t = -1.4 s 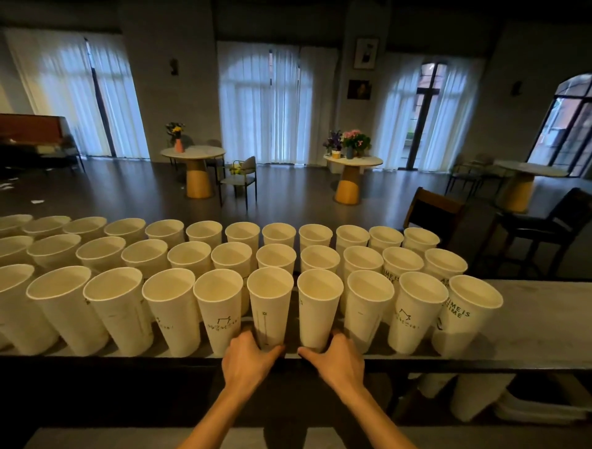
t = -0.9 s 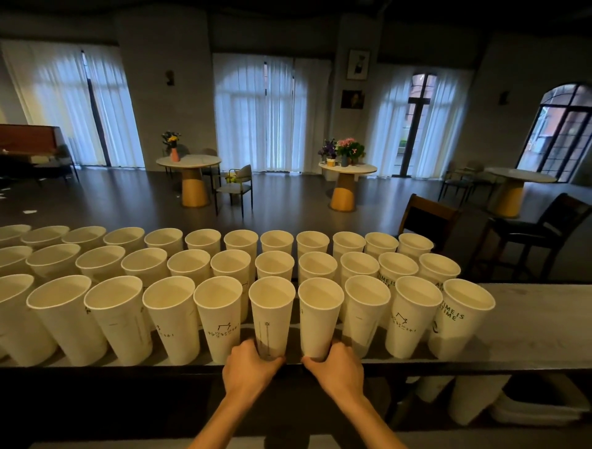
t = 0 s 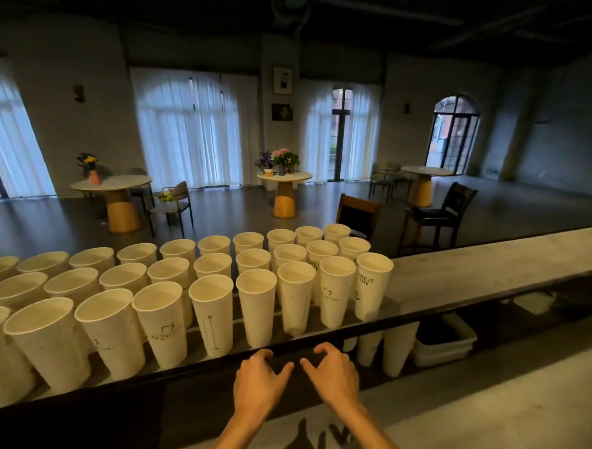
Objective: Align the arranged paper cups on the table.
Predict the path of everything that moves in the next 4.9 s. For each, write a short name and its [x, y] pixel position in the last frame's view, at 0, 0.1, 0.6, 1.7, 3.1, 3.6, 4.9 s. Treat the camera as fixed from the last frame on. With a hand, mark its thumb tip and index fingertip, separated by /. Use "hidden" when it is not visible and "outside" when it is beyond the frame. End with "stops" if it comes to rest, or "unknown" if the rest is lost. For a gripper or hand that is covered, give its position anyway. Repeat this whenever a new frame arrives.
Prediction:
white paper cup with bold lettering: [320, 256] [320, 256] [320, 256] [320, 256] hidden hidden [333, 253]
left hand: [291, 361]/[270, 346] [307, 353]/[278, 336] [314, 333]/[294, 329] [312, 331]/[291, 323] [350, 254]/[357, 241] [356, 246]/[359, 243] [350, 242]/[353, 233]
right hand: [299, 360]/[313, 349] [319, 353]/[335, 340] [328, 327]/[343, 316] [330, 329]/[340, 316] [363, 319]/[375, 299] [363, 318]/[373, 302] [361, 323]/[371, 301]

